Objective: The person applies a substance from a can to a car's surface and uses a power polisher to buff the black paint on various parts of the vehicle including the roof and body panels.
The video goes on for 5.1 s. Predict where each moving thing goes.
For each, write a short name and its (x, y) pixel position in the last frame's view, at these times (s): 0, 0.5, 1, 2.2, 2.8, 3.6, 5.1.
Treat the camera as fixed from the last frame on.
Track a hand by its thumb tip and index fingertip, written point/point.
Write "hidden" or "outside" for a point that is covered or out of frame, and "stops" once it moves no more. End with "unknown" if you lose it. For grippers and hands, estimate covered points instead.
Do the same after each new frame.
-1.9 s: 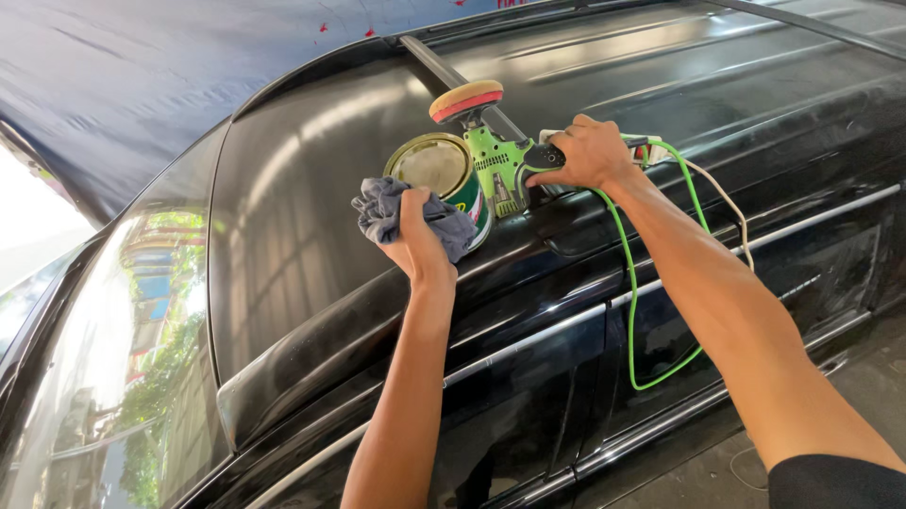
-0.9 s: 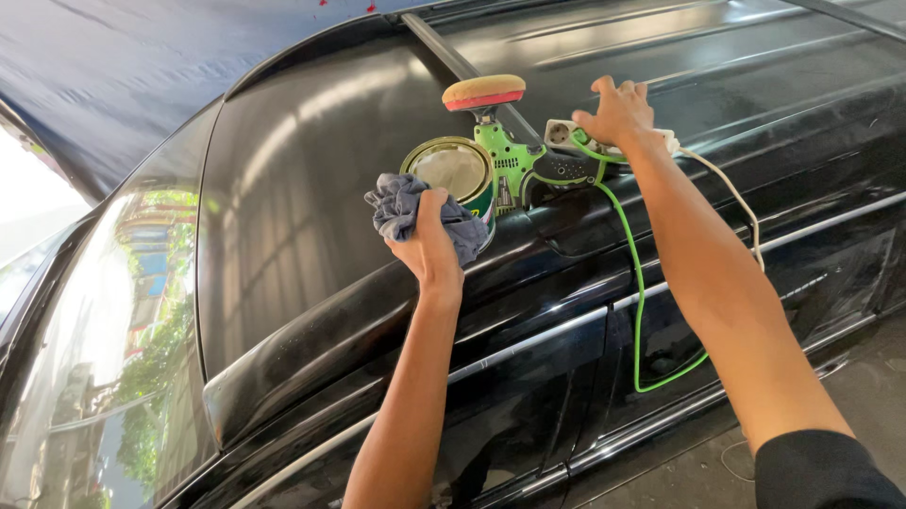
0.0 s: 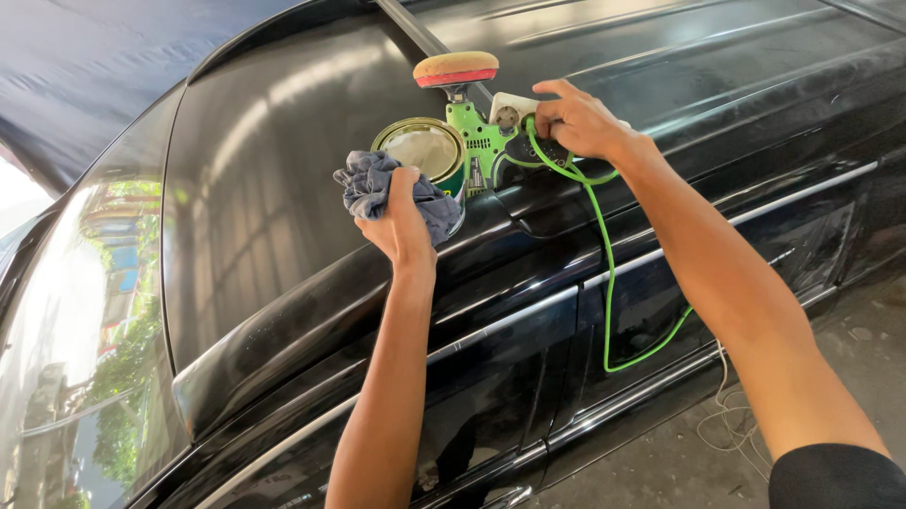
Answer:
green power polisher: (481, 139) (480, 142) (474, 140) (528, 94) (642, 345) (648, 396) (733, 434)
open green can of polishing compound: (422, 163) (428, 163) (427, 167) (391, 173) (493, 269) (547, 363) (559, 418)
blue-grey cloth: (389, 192) (396, 193) (395, 197) (356, 207) (451, 315) (511, 404) (527, 483)
white power strip: (555, 122) (559, 122) (559, 116) (701, 85) (810, 293) (756, 396) (831, 407)
left hand: (406, 168)/(397, 169) (415, 168)/(405, 171) (411, 175)/(404, 176) (374, 185)/(365, 186) (475, 295)/(457, 283) (535, 392)/(515, 368) (553, 463)/(538, 460)
right hand: (554, 129)/(542, 132) (532, 181)/(548, 142) (530, 172)/(543, 139) (621, 152)/(648, 112) (722, 391)/(787, 358) (710, 476)/(744, 431) (772, 508)/(826, 466)

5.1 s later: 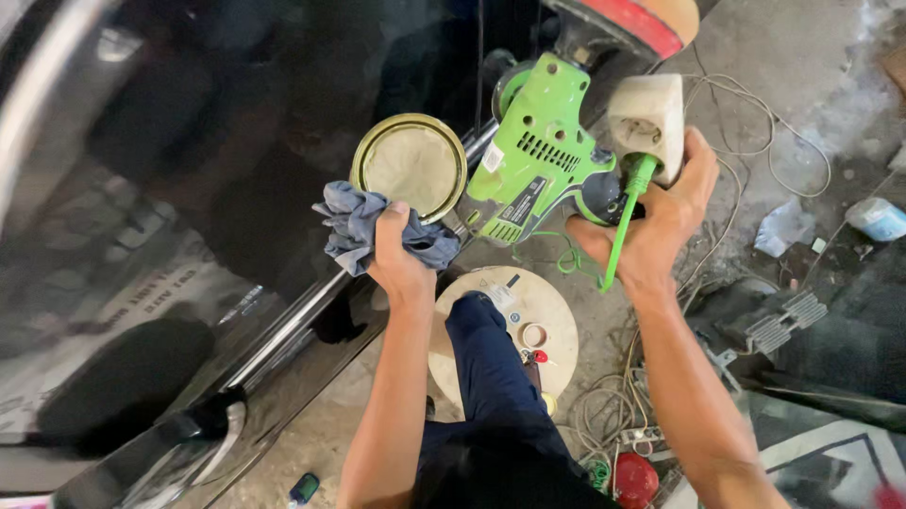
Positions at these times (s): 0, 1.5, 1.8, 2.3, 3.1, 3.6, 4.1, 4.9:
green power polisher: (545, 148) (477, 251) (452, 295) (468, 296) (482, 288) (484, 294) (423, 308) (290, 310)
open green can of polishing compound: (411, 170) (322, 237) (350, 269) (423, 275) (434, 276) (414, 290) stops
blue-grey cloth: (375, 230) (288, 269) (315, 290) (397, 278) (410, 276) (418, 256) (369, 267) (369, 267)
white power strip: (651, 127) (486, 274) (459, 323) (493, 311) (506, 297) (510, 304) (466, 341) hidden
left hand: (399, 209)/(386, 210) (306, 257)/(298, 260) (336, 285)/(326, 288) (409, 281)/(405, 272) (420, 278)/(425, 262) (436, 233)/(411, 220) (407, 330)/(417, 316) (284, 338)/(296, 326)
right hand: (579, 217)/(627, 176) (480, 334)/(533, 291) (444, 368)/(488, 334) (457, 346)/(494, 339) (470, 321)/(520, 320) (470, 331)/(511, 328) (408, 381)/(443, 354) (342, 420)/(377, 416)

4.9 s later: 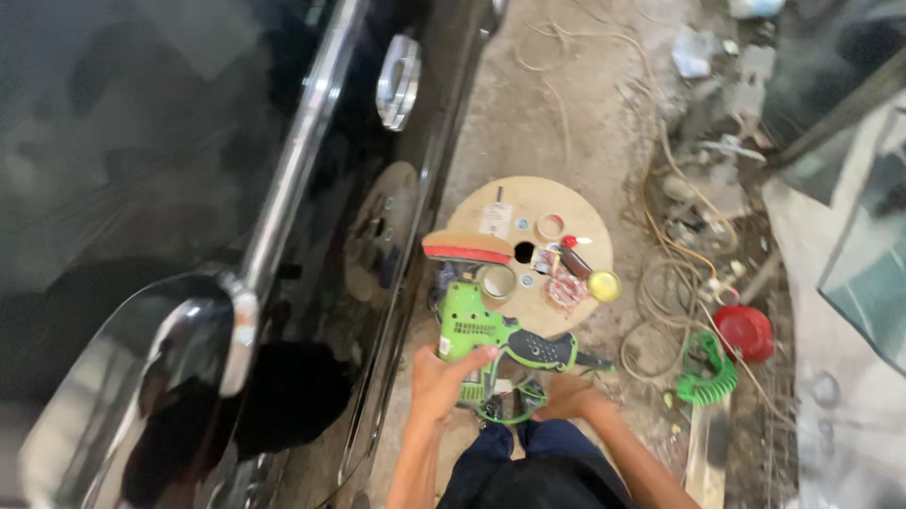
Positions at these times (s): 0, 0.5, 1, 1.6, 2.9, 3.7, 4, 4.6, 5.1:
green power polisher: (474, 328) (406, 418) outside outside (455, 506) (501, 358) (499, 352) (490, 369) (355, 499)
left hand: (490, 353)/(486, 340) (434, 445)/(426, 432) outside outside outside/(370, 495) (473, 355)/(462, 353) (467, 346)/(462, 343) (448, 369)/(446, 368) outside
right hand: (534, 415)/(556, 395) (497, 441)/(450, 360) outside outside outside/(438, 473) (502, 293)/(504, 278) (499, 294)/(504, 292) (528, 283)/(509, 249) outside

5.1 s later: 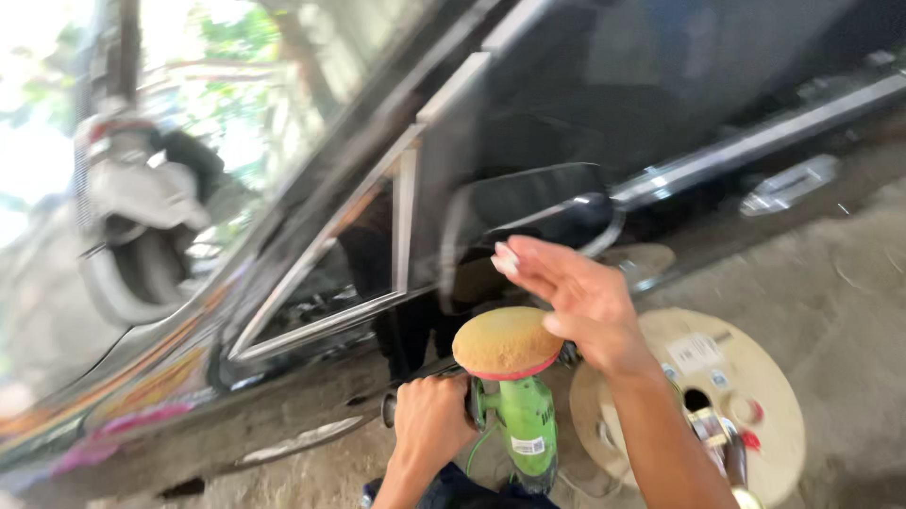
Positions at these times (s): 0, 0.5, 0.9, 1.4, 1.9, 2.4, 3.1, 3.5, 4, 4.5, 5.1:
green power polisher: (522, 403) (382, 437) (305, 441) (311, 461) (278, 471) (251, 455) (242, 452) (245, 454) (245, 442) (233, 443) (288, 442)
left hand: (476, 408)/(465, 399) (314, 456)/(313, 439) (244, 442)/(240, 425) (256, 462)/(249, 453) (215, 474)/(212, 457) (201, 440)/(192, 427) (197, 437)/(193, 422) (200, 438)/(199, 421) (198, 427)/(198, 409) (183, 444)/(189, 423) (247, 423)/(235, 410)
right hand: (549, 324)/(520, 247) (313, 253)/(305, 165) (288, 288)/(282, 220) (230, 301)/(250, 227) (230, 359)/(220, 294) (216, 340)/(230, 270) (276, 203)/(323, 140) (278, 256)/(281, 184) (271, 301)/(283, 245) (274, 355)/(243, 329) (256, 400)/(281, 371)

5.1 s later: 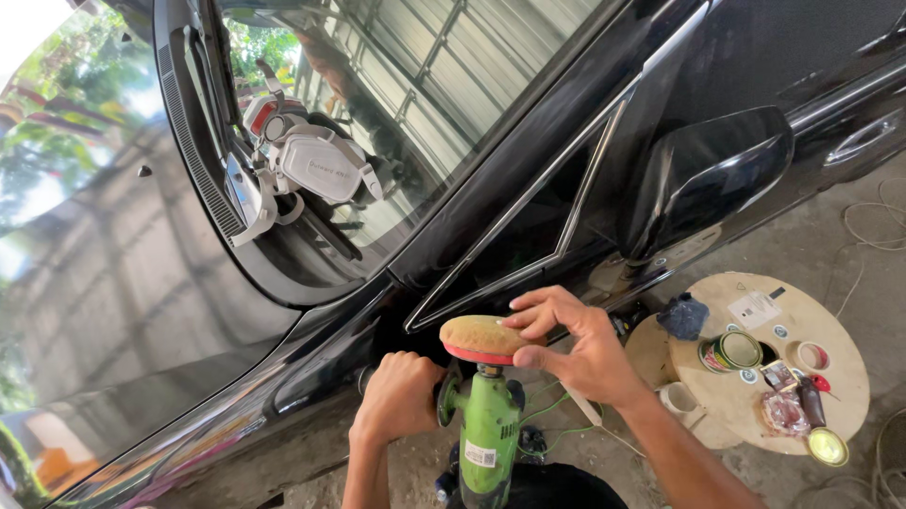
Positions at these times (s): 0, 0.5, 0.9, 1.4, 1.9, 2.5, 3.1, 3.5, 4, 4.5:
green power polisher: (488, 416) (489, 394) (495, 347) (455, 356) (452, 354) (453, 355) (447, 350) (452, 344) (469, 325) (446, 346)
left hand: (444, 404)/(429, 393) (479, 406)/(470, 381) (469, 401)/(439, 374) (414, 402)/(397, 376) (408, 396)/(397, 374) (408, 398)/(395, 376) (408, 391)/(397, 370) (413, 389)/(402, 369) (422, 373)/(411, 356) (408, 389)/(385, 391)
right hand: (514, 362)/(518, 336) (540, 443)/(519, 367) (526, 389)/(519, 336) (481, 399)/(484, 357) (471, 401)/(481, 362) (476, 400)/(483, 367) (469, 391)/(480, 362) (469, 387)/(476, 349) (498, 384)/(507, 346) (476, 394)/(485, 361)

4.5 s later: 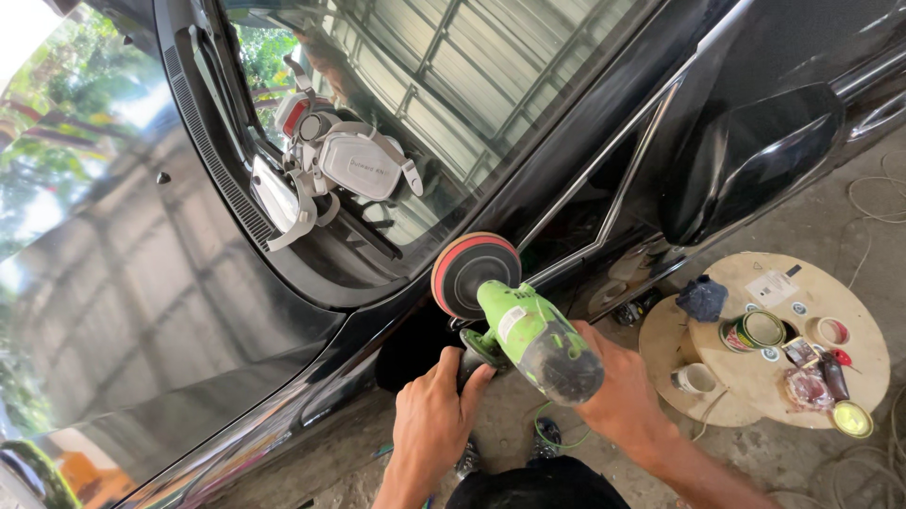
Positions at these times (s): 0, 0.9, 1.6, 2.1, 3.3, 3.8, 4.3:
green power polisher: (521, 324) (576, 269) (602, 261) (668, 223) (622, 261) (702, 197) (744, 143)
left hand: (489, 369)/(461, 374) (536, 319)/(496, 333) (557, 316)/(512, 331) (614, 276)/(560, 290) (575, 315)/(527, 330) (645, 251)/(587, 266) (684, 195)/(617, 210)
right hand: (555, 370)/(563, 336) (591, 323)/(584, 299) (604, 311)/(606, 284) (663, 276)/(673, 242) (623, 312)/(626, 282) (692, 254)/(701, 219) (728, 206)/(740, 173)

